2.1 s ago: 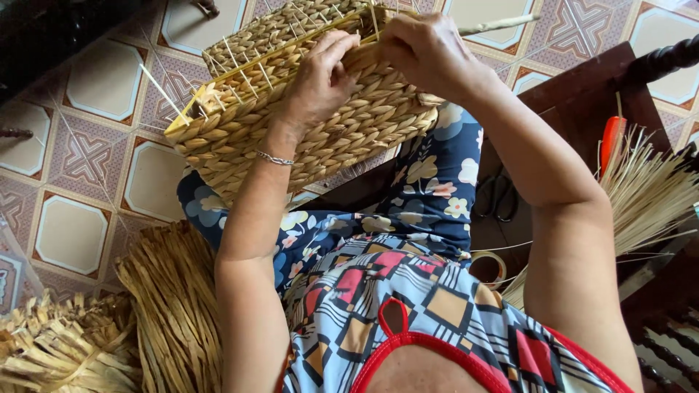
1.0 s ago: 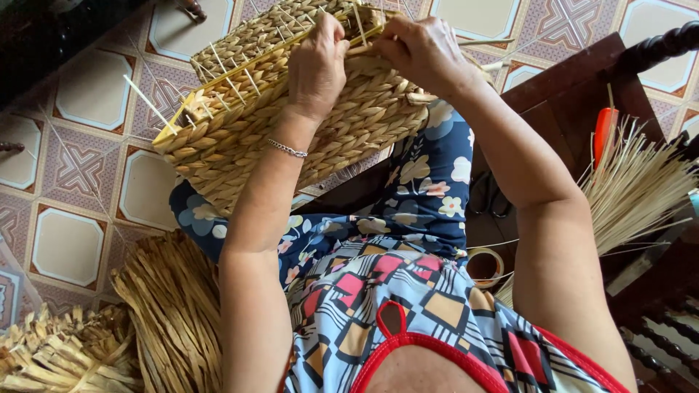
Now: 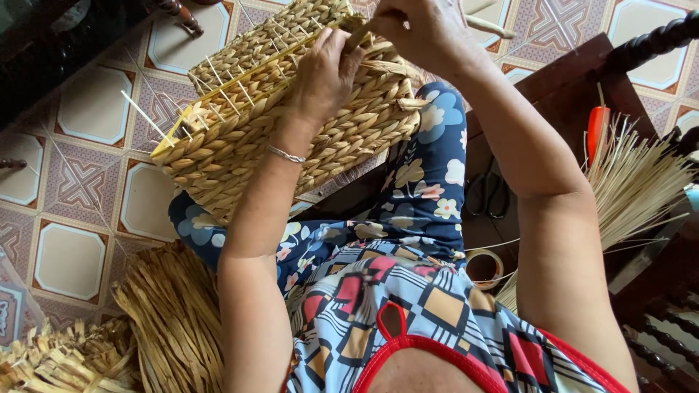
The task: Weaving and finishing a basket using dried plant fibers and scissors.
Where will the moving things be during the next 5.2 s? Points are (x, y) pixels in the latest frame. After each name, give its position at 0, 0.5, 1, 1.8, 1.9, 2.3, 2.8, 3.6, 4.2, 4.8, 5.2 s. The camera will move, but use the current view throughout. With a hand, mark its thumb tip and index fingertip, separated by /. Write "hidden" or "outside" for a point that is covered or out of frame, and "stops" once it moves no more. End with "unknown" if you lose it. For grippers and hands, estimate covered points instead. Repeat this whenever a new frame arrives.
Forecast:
woven basket with yellow rim frame: (289, 118) (293, 118) (294, 118) (296, 115) (294, 116) (294, 115) (298, 117) (307, 117) (305, 121) (308, 128) (305, 129)
dried fiber weaving strand: (366, 33) (365, 46) (386, 43) (380, 43) (379, 38) (383, 38) (423, 39) (413, 43) (389, 70) (390, 96) (389, 87)
left hand: (363, 56)/(354, 56) (348, 57)/(349, 61) (348, 31)/(346, 21) (381, 64)/(378, 52) (390, 57)/(374, 54) (369, 43)/(372, 46) (370, 25)/(364, 30) (370, 55)/(372, 55) (374, 67)/(378, 65) (359, 32)/(366, 30) (377, 70)/(389, 57)
right hand: (376, 25)/(380, 22) (372, 38)/(398, 35) (380, 51)/(404, 36) (378, 27)/(386, 25) (385, 21)/(387, 18) (381, 36)/(398, 27) (455, 39)/(470, 45) (427, 52)/(429, 47) (388, 83)/(392, 56) (387, 84)/(396, 62) (393, 94)/(391, 61)

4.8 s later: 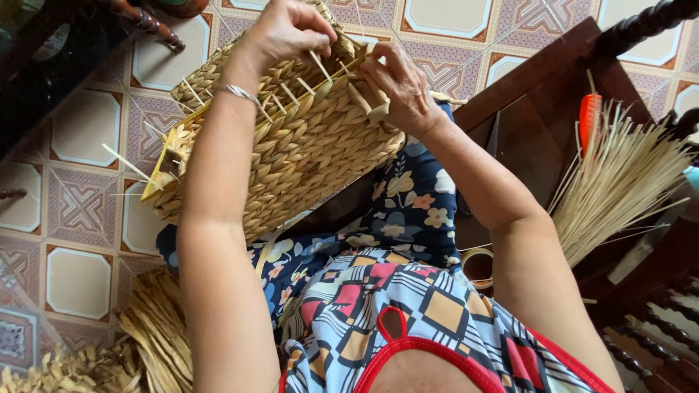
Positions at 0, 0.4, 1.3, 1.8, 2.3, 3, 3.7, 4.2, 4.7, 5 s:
woven basket with yellow rim frame: (282, 136) (280, 137) (282, 144) (276, 136) (281, 140) (279, 144) (272, 137) (267, 144) stops
dried fiber weaving strand: (360, 96) (359, 86) (352, 59) (321, 53) (342, 39) (352, 59) (379, 38) (379, 42) (380, 47) (364, 82)
left hand: (321, 34)/(329, 32) (345, 70)/(356, 56) (334, 58)/(336, 60) (308, 23)/(302, 33) (328, 39)/(331, 35) (349, 62)/(351, 63) (310, 39)/(321, 19) (345, 83)/(323, 58) (345, 67)/(342, 53) (335, 57)/(334, 62)
right hand: (356, 84)/(360, 62) (364, 92)/(357, 60) (373, 56)/(357, 48) (369, 68)/(365, 57) (365, 71)/(360, 52) (366, 60)/(358, 48) (411, 27)/(397, 31) unknown

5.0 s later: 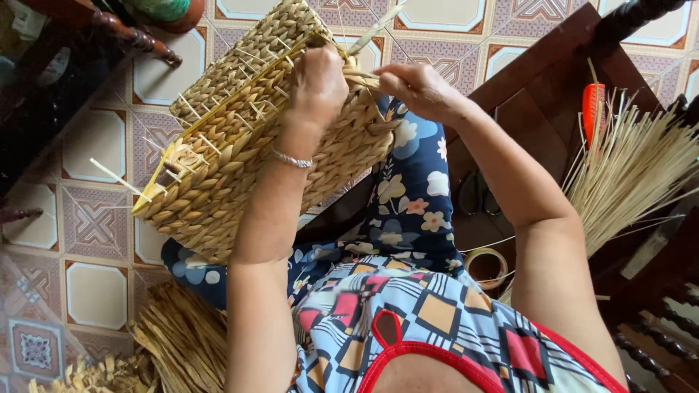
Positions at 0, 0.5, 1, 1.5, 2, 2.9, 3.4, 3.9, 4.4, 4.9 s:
woven basket with yellow rim frame: (271, 147) (274, 144) (267, 150) (316, 181) (310, 203) (299, 206) (303, 204) (309, 189) (301, 201) (302, 204)
dried fiber weaving strand: (366, 79) (364, 53) (316, 82) (247, 215) (256, 227) (265, 203) (277, 205) (305, 190) (272, 203) (265, 209)
left hand: (336, 55)/(335, 60) (344, 49)/(347, 62) (270, 61)/(271, 83) (211, 197)/(217, 201) (232, 221)/(233, 210) (250, 215)/(244, 214) (237, 203)/(224, 206) (264, 191)/(263, 189) (272, 204)/(268, 197) (246, 206)/(260, 187)
right hand: (389, 70)/(381, 67) (370, 33)/(371, 37) (328, 77)/(329, 87) (292, 231)/(273, 220) (286, 227)/(280, 223) (268, 197)/(283, 183) (289, 207)/(307, 202) (294, 257)/(283, 253) (276, 214)/(262, 200) (287, 230)/(259, 223)

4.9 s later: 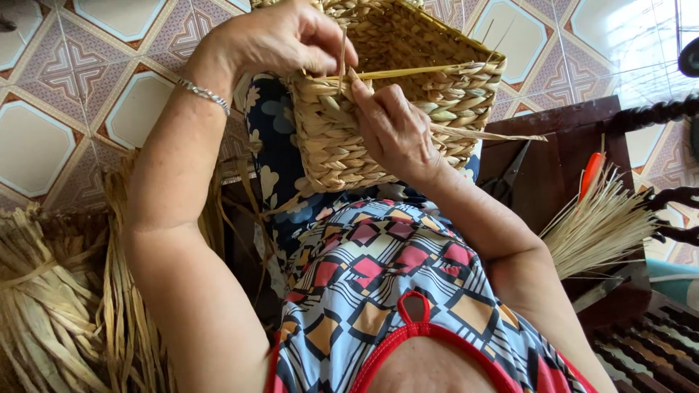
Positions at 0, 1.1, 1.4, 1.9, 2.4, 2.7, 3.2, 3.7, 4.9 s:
dried fiber weaving strand: (355, 79) (352, 53) (366, 52) (379, 78) (373, 82) (379, 78) (378, 73) (375, 74) (395, 40)
left hand: (333, 68)/(354, 60) (362, 26)/(365, 28) (377, 40)/(374, 47) (390, 75)/(390, 66) (406, 40)/(396, 84) (358, 12)/(358, 27) (357, 110)/(363, 98) (348, 91)/(348, 94) (366, 65)/(363, 63)
right hand: (363, 112)/(357, 81) (357, 120)/(349, 102) (357, 122)/(348, 111) (361, 133)/(358, 127) (401, 95)/(403, 75) (401, 94)/(405, 88) (400, 80)/(399, 72) (414, 70)/(407, 50) (412, 81)/(428, 68)

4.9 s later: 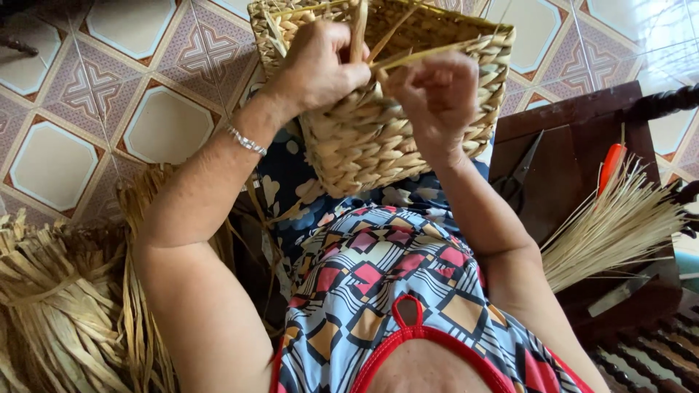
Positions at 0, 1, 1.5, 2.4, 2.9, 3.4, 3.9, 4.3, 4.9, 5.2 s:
woven basket with yellow rim frame: (393, 93) (390, 95) (392, 97) (391, 98) (392, 96) (391, 92) (397, 92) (393, 93) (396, 107) (361, 106)
dried fiber weaving strand: (388, 38) (370, 39) (423, 47) (405, 56) (418, 42) (500, 92) (509, 82) (503, 83) (419, 73) (349, 50)
left hand: (360, 66)/(357, 64) (356, 71)/(364, 57) (304, 51)/(323, 11) (326, 77)/(326, 74) (289, 86)/(294, 80) (339, 57)/(348, 52) (384, 66)/(405, 56) (369, 68)/(379, 70) (367, 59)/(388, 55) (307, 44)/(313, 31)
right hand: (403, 80)/(418, 66) (368, 107)/(354, 81) (374, 107)/(352, 88) (373, 85)/(401, 62) (368, 58)/(370, 61) (406, 78)/(419, 80) (390, 67)/(424, 63) (398, 81)/(420, 76) (446, 116)/(461, 112) (513, 96)/(521, 102)

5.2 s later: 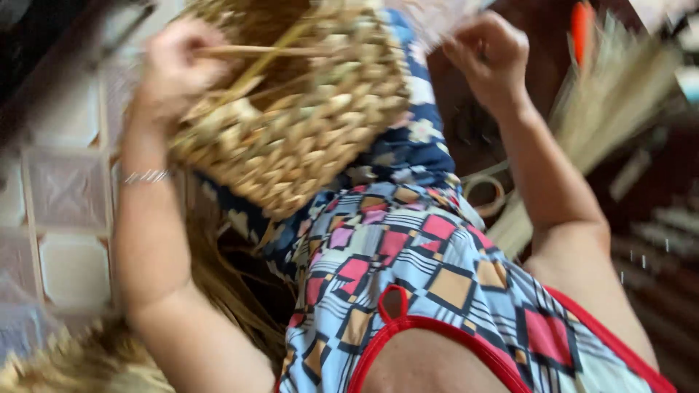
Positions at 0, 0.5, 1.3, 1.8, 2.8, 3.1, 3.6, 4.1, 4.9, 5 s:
woven basket with yellow rim frame: (293, 104) (246, 112) (307, 78) (345, 92) (354, 106) (356, 103) (350, 109) (350, 100) (254, 65) (250, 67)
black-handled scissors: (472, 120) (472, 120) (518, 118) hidden hidden hidden (336, 151) (273, 168) (346, 73) (345, 74)
dried fiber weaving strand: (257, 51) (104, 106) hidden hidden hidden hidden hidden hidden hidden hidden
left hand: (210, 62)/(212, 46) (32, 52)/(58, 56) (291, 148)/(207, 121) (312, 147)/(235, 104) (337, 159)/(264, 104) (337, 159)/(265, 102) (330, 160)/(260, 97) (260, 178)/(282, 153) (263, 114)/(209, 99) (259, 114)/(206, 103)
right hand: (447, 37)/(457, 40) (469, 112)/(477, 107) (529, 114)/(528, 112) (484, 138)/(494, 39) (418, 142)/(406, 57) (430, 111)/(414, 59) (382, 79)/(374, 38) (344, 90)/(328, 54) (356, 89)/(360, 60) (361, 88)/(367, 59)

